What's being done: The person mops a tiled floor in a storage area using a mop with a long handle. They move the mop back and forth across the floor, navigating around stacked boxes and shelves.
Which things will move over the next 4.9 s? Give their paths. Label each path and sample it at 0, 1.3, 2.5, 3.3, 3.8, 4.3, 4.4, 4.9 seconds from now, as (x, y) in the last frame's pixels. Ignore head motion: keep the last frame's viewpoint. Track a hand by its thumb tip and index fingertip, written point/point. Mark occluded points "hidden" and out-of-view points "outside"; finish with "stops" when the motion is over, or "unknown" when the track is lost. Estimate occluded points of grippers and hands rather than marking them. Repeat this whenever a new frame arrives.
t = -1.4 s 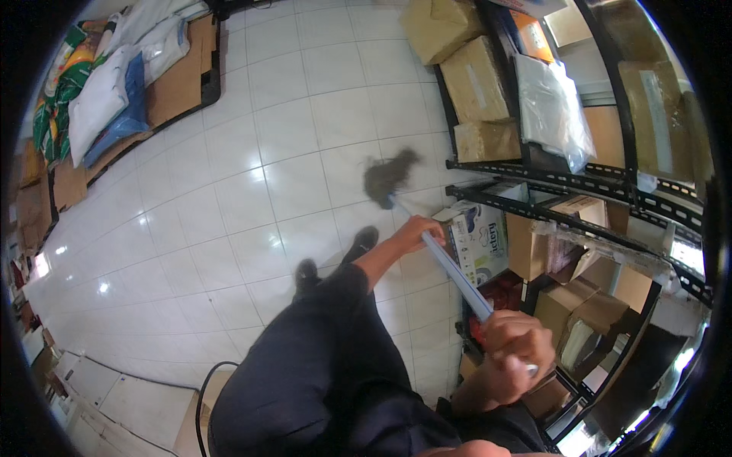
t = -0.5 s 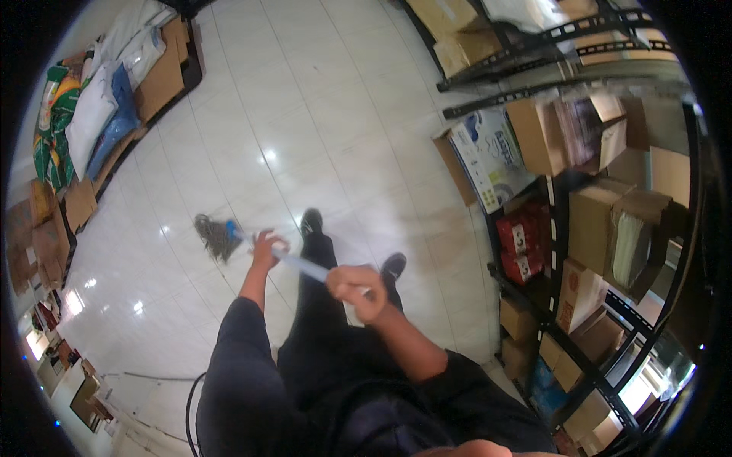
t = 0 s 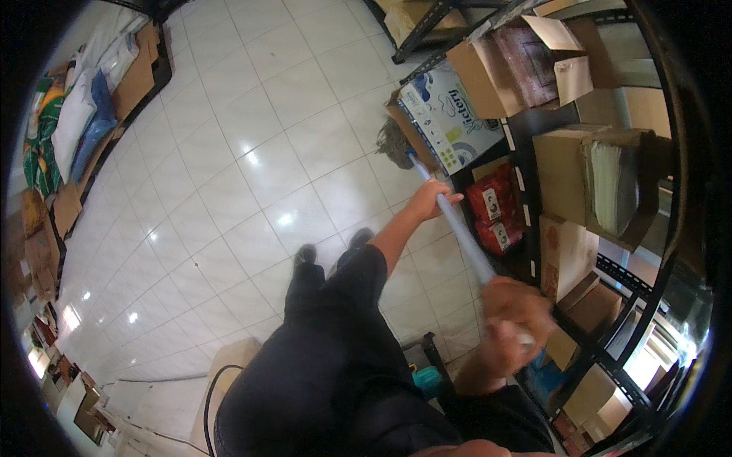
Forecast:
string mop with long light-blue handle: (444, 206) (454, 326) (450, 392) (448, 358) (469, 343) (459, 366) (453, 373) (484, 399)
left hand: (455, 204)/(442, 203) (449, 312)/(445, 305) (424, 367)/(443, 368) (432, 330)/(433, 325) (424, 326)/(434, 311) (352, 296)/(354, 288) (354, 280)/(358, 270) (400, 328)/(408, 325)
right hand: (502, 326)/(498, 323) (463, 445)/(459, 441) (405, 396)/(406, 400) (396, 417)/(404, 399) (424, 338)/(430, 330) (427, 346)/(426, 347) (427, 359)/(424, 360) (492, 379)/(486, 381)

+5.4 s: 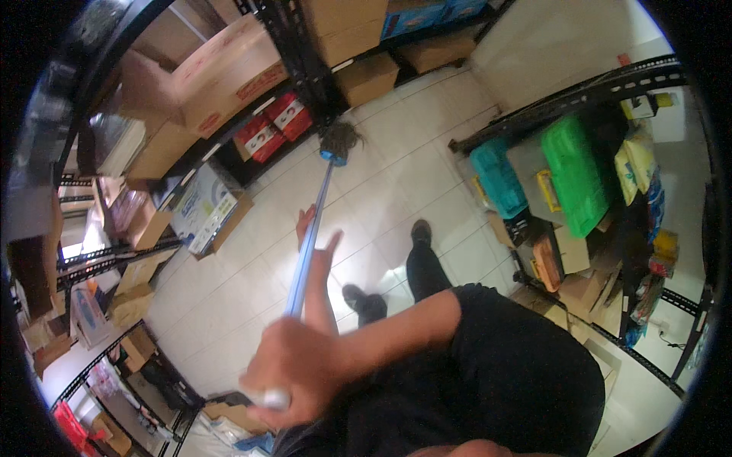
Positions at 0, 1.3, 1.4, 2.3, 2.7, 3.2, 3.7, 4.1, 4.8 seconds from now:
string mop with long light-blue handle: (313, 228) (485, 232) (488, 233) (452, 279) (504, 251) (411, 335) (505, 301) (488, 316) (400, 374)
left hand: (336, 231)/(311, 216) (482, 228)/(480, 218) (485, 231)/(484, 222) (451, 264)/(441, 263) (506, 235)/(502, 233) (399, 326)/(393, 328) (507, 285)/(494, 286) (493, 294)/(483, 294) (394, 356)/(390, 356)
right hand: (265, 411)/(283, 387) (552, 306)/(547, 307) (565, 304)/(560, 306) (546, 325)/(544, 329) (536, 343)/(544, 337) (492, 347)/(492, 348) (547, 385)/(552, 380) (487, 401)/(498, 401) (471, 386)/(472, 388)

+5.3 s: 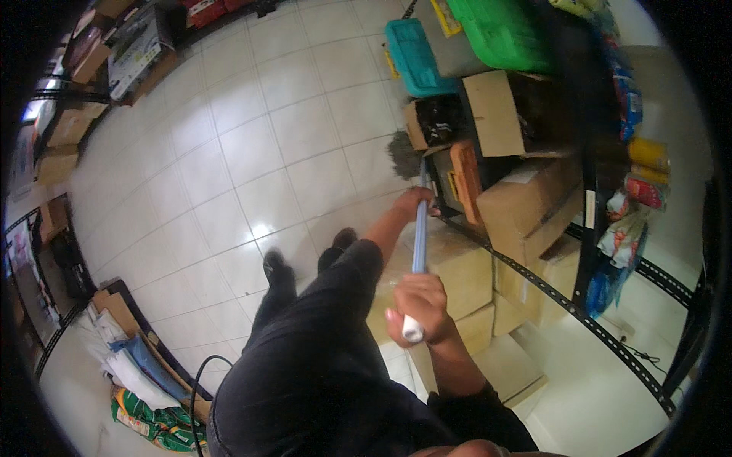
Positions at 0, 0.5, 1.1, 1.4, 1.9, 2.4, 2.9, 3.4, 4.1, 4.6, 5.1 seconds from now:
string mop with long light-blue handle: (422, 215) (329, 251) (290, 258) (388, 245) (284, 308) (220, 318) (385, 329) (308, 362) (308, 364) (368, 352) (186, 370)
left hand: (436, 216)/(427, 205) (342, 249)/(340, 245) (316, 258)/(312, 246) (423, 244)/(412, 241) (315, 297)/(314, 295) (236, 305)/(228, 301) (413, 303)/(410, 296) (330, 339)/(327, 336) (337, 326)/(322, 319) (402, 325)/(398, 321) (200, 353)/(199, 353)
right hand: (396, 310)/(416, 316) (455, 324)/(453, 323) (366, 310)/(359, 316) (387, 338)/(394, 349) (329, 419)/(343, 418) (253, 341)/(257, 346) (362, 422)/(379, 423) (368, 454)/(373, 449) (325, 456)/(332, 453) (352, 442)/(361, 439) (208, 396)/(207, 394)

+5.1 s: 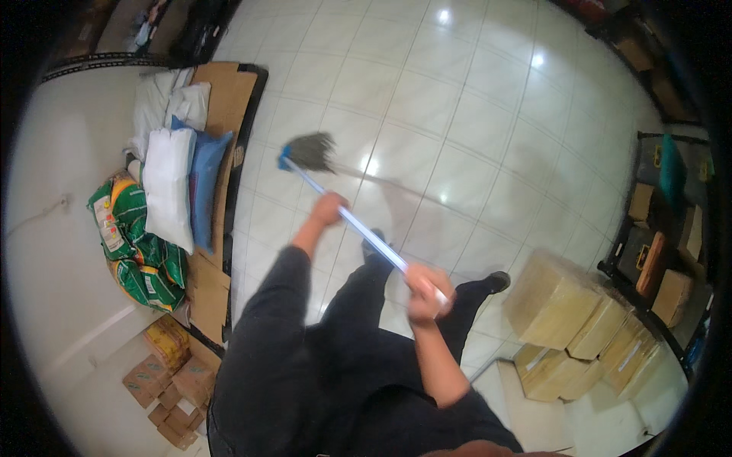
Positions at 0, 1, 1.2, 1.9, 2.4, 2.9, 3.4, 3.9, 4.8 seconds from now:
string mop with long light-blue handle: (345, 215) (493, 353) (486, 373) (280, 242) (471, 370) (340, 327) (264, 278) (354, 289) (292, 324)
left hand: (353, 214)/(350, 212) (507, 343)/(505, 334) (492, 358)/(490, 352) (293, 239)/(294, 230) (483, 363)/(481, 352) (350, 320)/(350, 317) (293, 250)/(286, 251) (403, 278)/(397, 268) (307, 303)/(307, 297)
right hand: (430, 283)/(419, 279) (449, 430)/(445, 435) outside (307, 311)/(304, 311) outside/(425, 456) (379, 436)/(373, 432) (258, 365)/(264, 372) (274, 385)/(276, 389) (301, 399)/(302, 402)

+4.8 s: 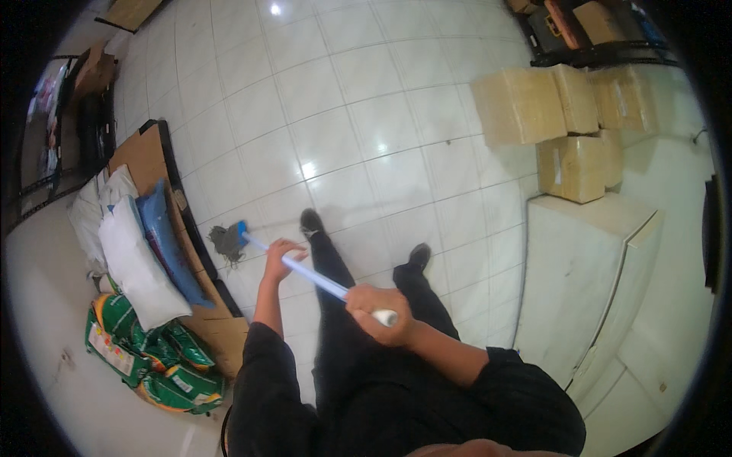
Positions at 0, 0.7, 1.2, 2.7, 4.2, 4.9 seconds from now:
string mop with long light-blue handle: (292, 263) (554, 292) (325, 314) (453, 336) (319, 352) (540, 318)
left hand: (303, 257)/(299, 252) (547, 279)/(537, 275) (327, 292)/(319, 296) (457, 324)/(454, 322) (312, 326)/(300, 315) (537, 299)/(529, 294)
right hand: (358, 312)/(362, 316) (547, 402)/(554, 404) (399, 376)/(396, 375) (524, 412)/(528, 410) (364, 379)/(363, 380) (565, 384)/(563, 388)

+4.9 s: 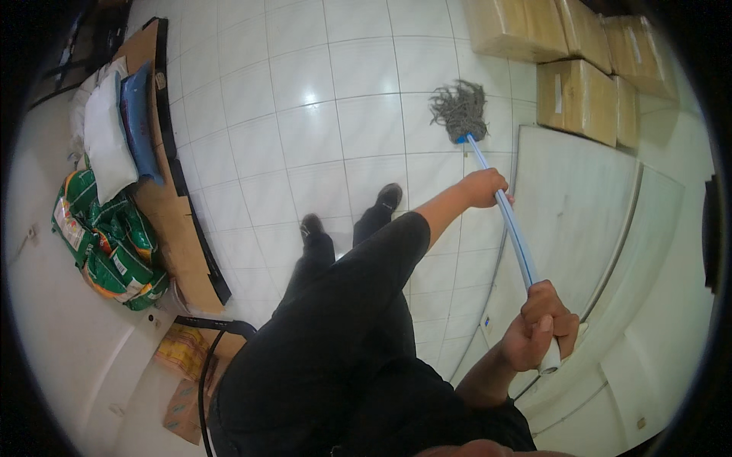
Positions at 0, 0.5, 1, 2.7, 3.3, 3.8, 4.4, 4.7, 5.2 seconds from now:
string mop with long light-blue handle: (502, 201) (285, 251) (184, 296) (232, 309) (276, 296) (267, 306) (294, 298) (294, 294) (314, 285)
left hand: (508, 204)/(497, 196) (315, 229)/(311, 232) (231, 259)/(227, 248) (255, 294)/(251, 294) (307, 292)/(305, 292) (294, 299)/(295, 297) (328, 296)/(333, 296) (318, 281)/(322, 282) (327, 275)/(330, 272)
right hand: (546, 315)/(540, 328) (343, 358)/(339, 357) (210, 328)/(214, 330) (248, 352)/(249, 350) (337, 360)/(336, 347) (317, 362)/(313, 347) (364, 380)/(366, 365) (367, 355)/(361, 340) (385, 343)/(378, 329)

